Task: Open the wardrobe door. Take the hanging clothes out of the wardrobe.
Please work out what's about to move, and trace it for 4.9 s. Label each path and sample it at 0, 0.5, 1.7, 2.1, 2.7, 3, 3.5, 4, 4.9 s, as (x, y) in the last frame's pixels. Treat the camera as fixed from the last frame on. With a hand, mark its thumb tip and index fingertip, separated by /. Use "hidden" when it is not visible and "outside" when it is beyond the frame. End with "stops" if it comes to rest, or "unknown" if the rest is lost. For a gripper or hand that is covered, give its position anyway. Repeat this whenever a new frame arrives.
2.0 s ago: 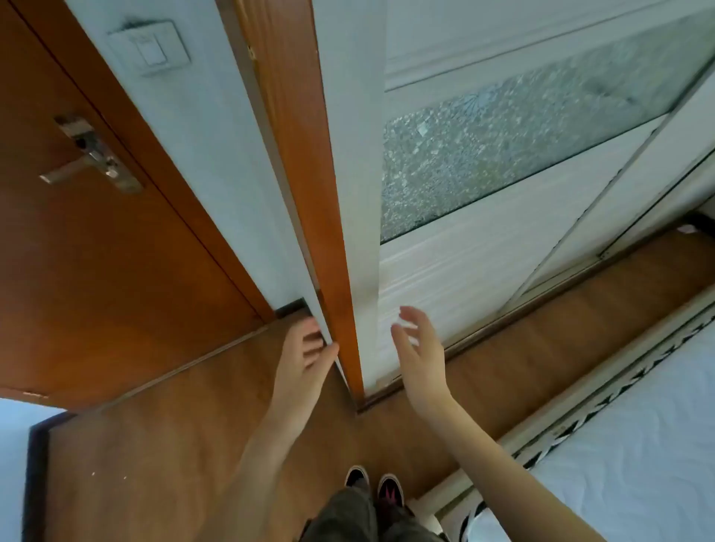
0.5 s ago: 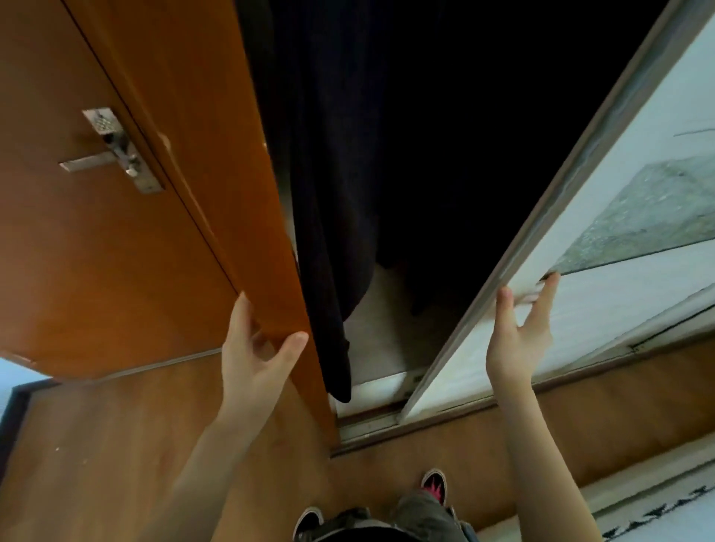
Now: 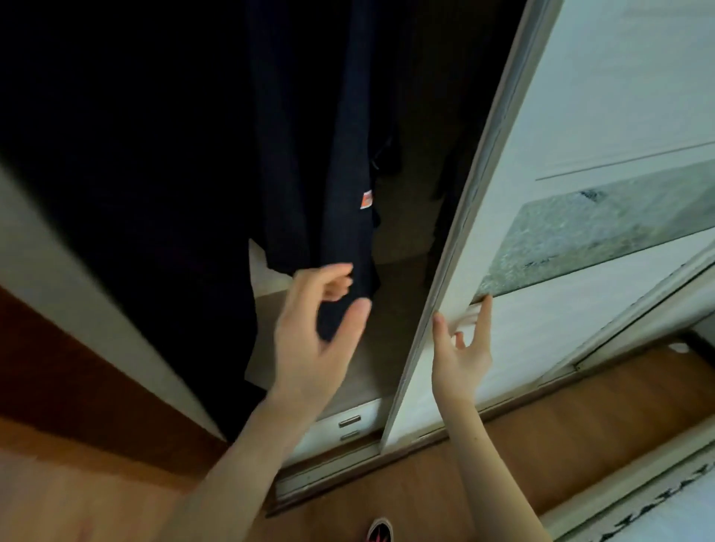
white sliding wardrobe door: (592, 246) outside hidden hidden hidden hidden (517, 348) (517, 348) hidden
black trousers on purple hanger: (145, 190) (145, 190) (145, 190) (157, 150) (154, 104) (161, 211) (247, 377) (239, 454) hidden
black Li-Ning T-shirt on blue hanger: hidden hidden (313, 46) (291, 105) (298, 72) (306, 171) (340, 356) (268, 530) hidden
left hand: (346, 303)/(332, 275) (556, 250)/(554, 232) outside outside outside outside (216, 288)/(229, 301) (235, 408)/(223, 427) unknown
right hand: (436, 313)/(487, 293) (534, 284)/(575, 269) outside outside outside outside (358, 252)/(346, 266) (344, 475)/(313, 475) unknown

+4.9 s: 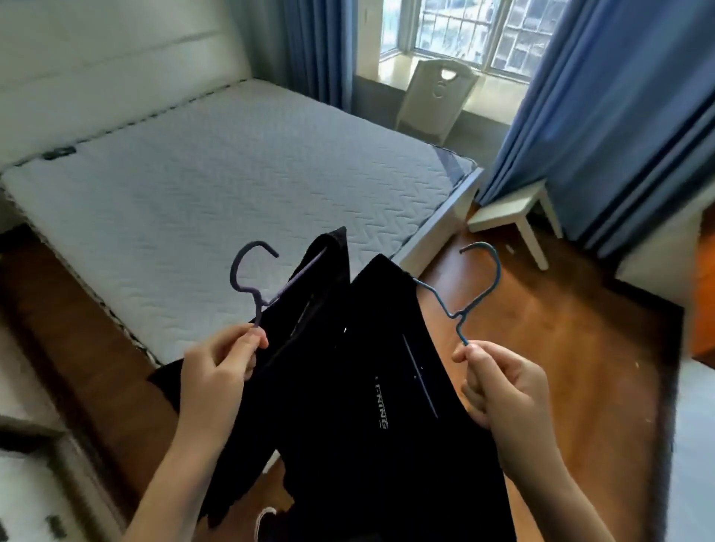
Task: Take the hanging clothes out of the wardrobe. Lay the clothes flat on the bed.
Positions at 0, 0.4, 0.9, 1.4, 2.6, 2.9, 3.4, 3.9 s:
black trousers on purple hanger: (263, 386) (417, 322) (505, 204) (562, 130) (476, 64) (440, 67) (377, 150) (368, 184)
black Li-Ning T-shirt on blue hanger: (397, 441) (523, 345) (608, 228) (631, 152) (514, 70) (483, 73) (417, 111) (399, 134)
left hand: (257, 331)/(269, 351) (410, 265)/(421, 276) (523, 150)/(527, 157) (557, 90)/(560, 99) (453, 30)/(457, 36) (415, 31)/(420, 34) (353, 115)/(356, 119) (341, 151)/(341, 155)
right hand: (469, 349)/(455, 375) (590, 279)/(578, 289) (663, 178)/(653, 182) (649, 105)/(645, 108) (515, 41)/(516, 40) (477, 38)/(476, 38) (395, 101)/(392, 103) (373, 128)/(372, 132)

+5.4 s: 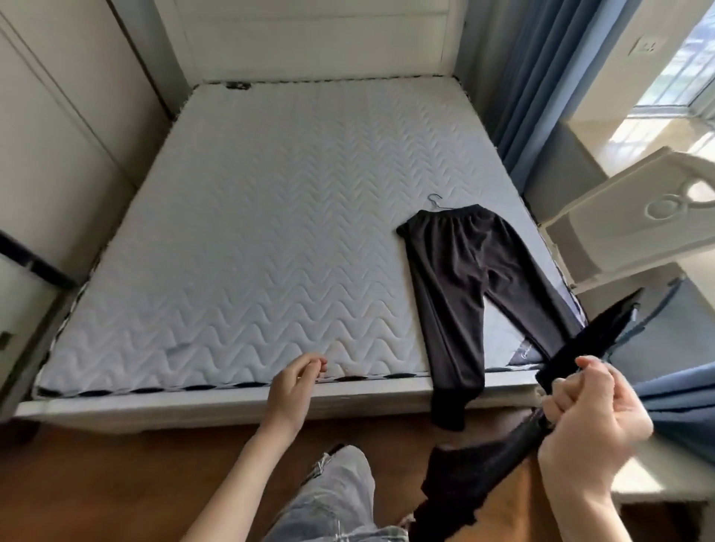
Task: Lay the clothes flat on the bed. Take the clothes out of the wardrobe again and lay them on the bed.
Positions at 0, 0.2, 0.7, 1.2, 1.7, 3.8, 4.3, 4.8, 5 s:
black Li-Ning T-shirt on blue hanger: (514, 447) (419, 451) (289, 320) (325, 297) (327, 277) hidden hidden hidden hidden
left hand: (319, 362)/(331, 366) (266, 366)/(280, 367) (233, 276)/(245, 278) (270, 269)/(268, 264) (269, 272)/(267, 266) outside outside outside outside
right hand: (591, 365)/(581, 376) (496, 363)/(485, 365) (348, 259)/(340, 257) (326, 238)/(325, 237) (330, 219)/(325, 220) outside outside outside outside

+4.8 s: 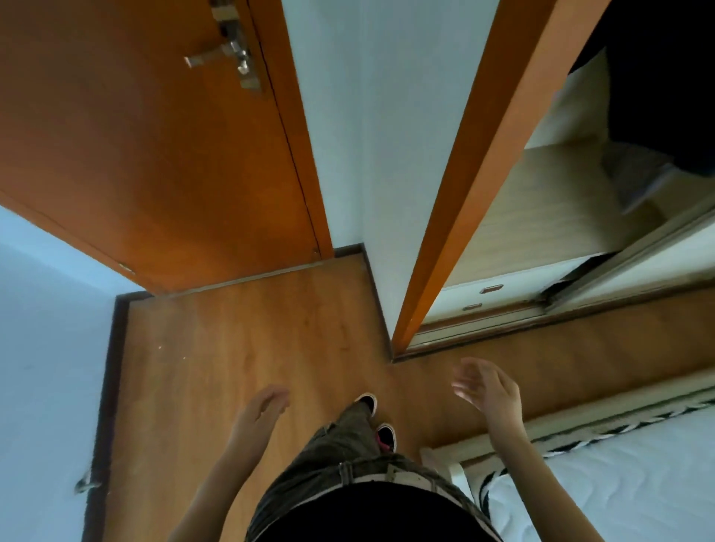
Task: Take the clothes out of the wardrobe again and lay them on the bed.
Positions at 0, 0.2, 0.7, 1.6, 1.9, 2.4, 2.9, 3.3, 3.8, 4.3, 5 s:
navy shorts on purple hanger: (661, 78) (661, 78) (661, 78) (661, 78) outside outside (604, 5) (600, 151) outside outside outside
gray-purple T-shirt on blue hanger: (637, 177) (637, 177) (637, 177) (637, 177) outside outside outside outside outside outside outside
left hand: (285, 393)/(295, 395) (355, 340)/(363, 347) (540, 285)/(544, 294) outside outside outside outside outside outside unknown
right hand: (480, 367)/(462, 366) (523, 373)/(502, 369) (660, 428)/(634, 415) outside outside outside outside outside outside unknown

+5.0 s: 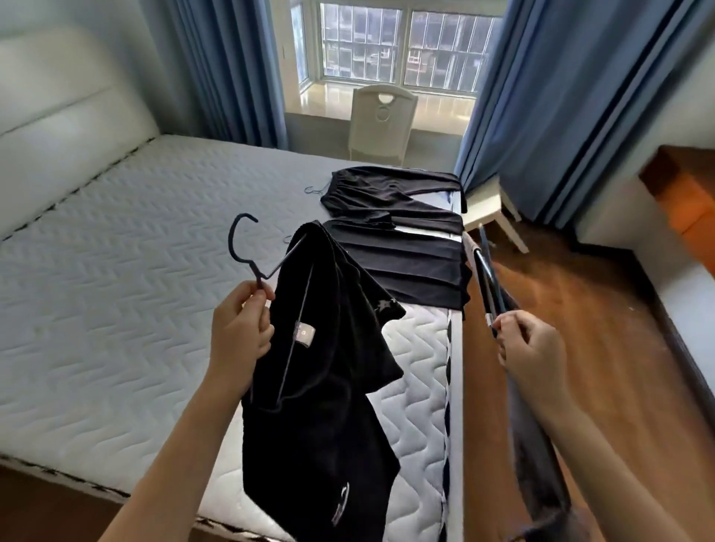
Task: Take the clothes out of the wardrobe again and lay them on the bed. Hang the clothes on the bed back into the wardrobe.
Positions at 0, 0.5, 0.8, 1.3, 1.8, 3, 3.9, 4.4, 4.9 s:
navy shorts on purple hanger: (318, 386) (175, 340) (170, 359) (182, 378) (189, 377) (170, 346) stops
gray-purple T-shirt on blue hanger: (531, 436) (350, 377) (313, 367) (304, 366) (304, 370) (350, 393) stops
left hand: (262, 294)/(274, 303) (102, 275)/(108, 277) (87, 304)/(95, 308) (68, 333)/(74, 337) (77, 336)/(78, 346) (36, 416)/(39, 425) (235, 522)/outside (437, 508)/(440, 527) outside
right hand: (505, 313)/(491, 333) (269, 322)/(264, 336) (225, 337)/(217, 344) (222, 352)/(214, 360) (224, 358)/(225, 363) (173, 485)/(160, 479) outside outside outside

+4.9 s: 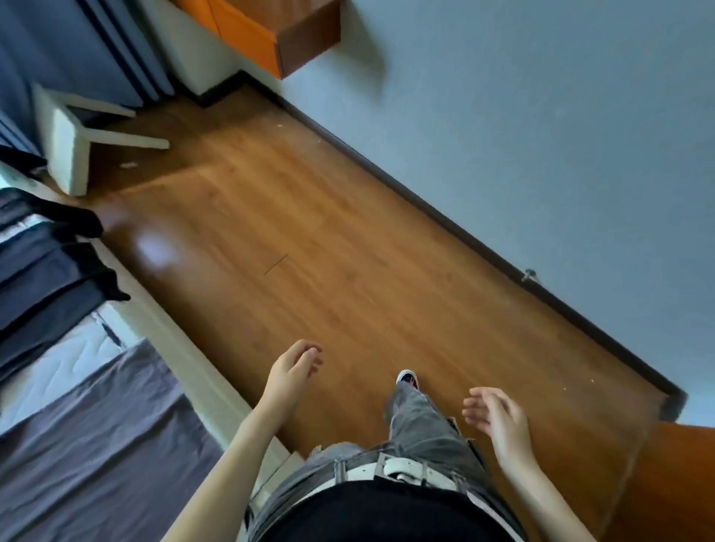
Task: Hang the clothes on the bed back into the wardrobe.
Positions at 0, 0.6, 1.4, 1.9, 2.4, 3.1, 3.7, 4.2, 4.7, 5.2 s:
black Li-Ning T-shirt on blue hanger: (47, 291) (47, 291) (47, 291) (47, 291) (47, 291) outside outside outside outside outside
gray-purple T-shirt on blue hanger: (101, 458) (101, 458) (101, 458) (101, 458) (101, 458) (101, 458) (101, 458) outside outside outside
left hand: (312, 350)/(325, 353) (233, 289)/(245, 283) (78, 174)/(84, 165) (53, 249)/(50, 239) outside outside outside outside outside outside
right hand: (483, 395)/(469, 399) (322, 168)/(318, 180) (109, 69)/(110, 78) outside outside outside outside outside outside outside

